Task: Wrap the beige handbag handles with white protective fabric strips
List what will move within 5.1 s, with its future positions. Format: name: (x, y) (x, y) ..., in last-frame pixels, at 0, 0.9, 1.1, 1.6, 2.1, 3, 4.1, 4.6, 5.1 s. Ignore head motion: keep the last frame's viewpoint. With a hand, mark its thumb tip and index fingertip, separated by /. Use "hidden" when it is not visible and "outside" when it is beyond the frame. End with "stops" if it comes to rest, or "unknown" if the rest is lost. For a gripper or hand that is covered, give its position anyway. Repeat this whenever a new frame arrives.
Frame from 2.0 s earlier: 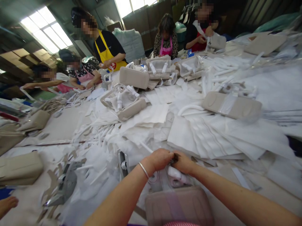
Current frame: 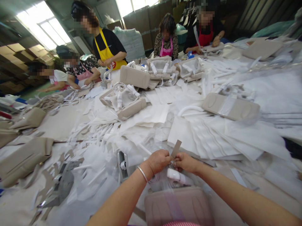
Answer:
flat beige strip: (176, 149) (170, 150) (172, 153) (174, 159) (176, 157) (176, 160) (177, 160) (175, 160) (174, 163)
white protective fabric strip: (147, 149) (144, 153) (146, 153) (143, 154) (143, 155) (144, 154) (160, 164) (159, 161) (158, 161)
left hand: (171, 163)/(169, 161) (170, 162)/(169, 162) (171, 162)/(168, 163) (173, 165)/(168, 159) (173, 165)/(169, 161) (171, 163)/(169, 163) (169, 163)/(166, 168) (168, 161)/(166, 164) (168, 161)/(166, 163)

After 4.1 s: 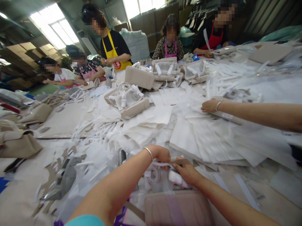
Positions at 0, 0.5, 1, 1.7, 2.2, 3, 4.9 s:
flat beige strip: (179, 162) (177, 162) (176, 165) (176, 164) (173, 164) (172, 160) hidden
left hand: (171, 165)/(168, 169) (170, 162)/(168, 165) (170, 162)/(168, 164) (169, 163)/(167, 166) (170, 166)/(168, 167) (170, 164)/(172, 163) (190, 145)/(193, 142)
right hand: (174, 163)/(176, 167) (174, 167)/(176, 166) (173, 166)/(172, 167) (175, 165)/(173, 168) (175, 165)/(175, 168) (175, 161)/(169, 160) unknown

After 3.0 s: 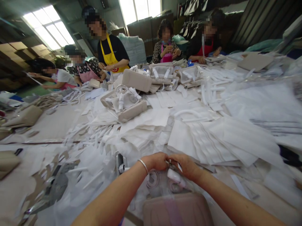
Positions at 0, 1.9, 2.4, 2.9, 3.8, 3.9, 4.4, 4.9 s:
beige handbag: (176, 205) hidden (162, 180) (175, 202) (174, 198) (173, 198) (173, 200) (174, 202)
left hand: (168, 167)/(171, 166) (188, 147)/(191, 144) unknown

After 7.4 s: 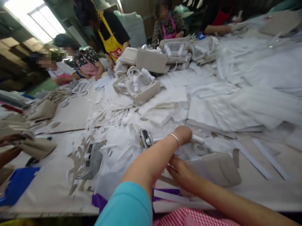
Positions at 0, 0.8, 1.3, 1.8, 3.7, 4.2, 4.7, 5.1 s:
white protective fabric strip: hidden hidden hidden hidden (162, 140) (194, 134) (194, 134) (183, 137)

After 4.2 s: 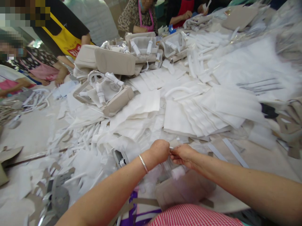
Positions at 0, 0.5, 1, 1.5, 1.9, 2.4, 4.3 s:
beige handbag: (184, 185) (183, 185) (184, 185) (185, 184) (185, 181) (185, 183) (167, 186)
white protective fabric strip: (171, 148) (171, 148) (159, 155) (145, 163) (133, 170) (134, 165) (159, 154)
left hand: (168, 152)/(165, 153) (167, 152)/(164, 152) (166, 148)/(165, 150) (166, 152)/(167, 153) (167, 155)/(167, 154) (166, 149)/(167, 146) (159, 161)/(157, 162)

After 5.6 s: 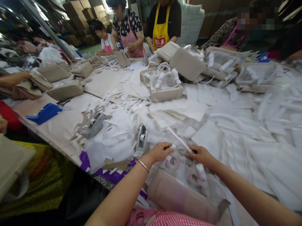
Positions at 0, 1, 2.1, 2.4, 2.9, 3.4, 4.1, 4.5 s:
beige handbag: (183, 191) (185, 191) (186, 188) (188, 186) (188, 186) (189, 189) (187, 191) (188, 193)
white protective fabric strip: (179, 140) (183, 152) (177, 150) (179, 150) (177, 151) (178, 154) (183, 154) (187, 154)
left hand: (173, 149)/(176, 148) (180, 157)/(176, 156) (176, 154)/(173, 155) (176, 154)/(174, 157) (178, 153)/(177, 157) (175, 158)/(173, 161) (178, 157)/(178, 157) (174, 157)/(173, 161)
right hand: (186, 154)/(182, 148) (188, 154)/(185, 151) (180, 151)/(178, 152) (181, 148)/(179, 151) (181, 153)/(180, 152) (182, 153)/(182, 153) (180, 155)/(182, 156) (205, 167)/(200, 170)

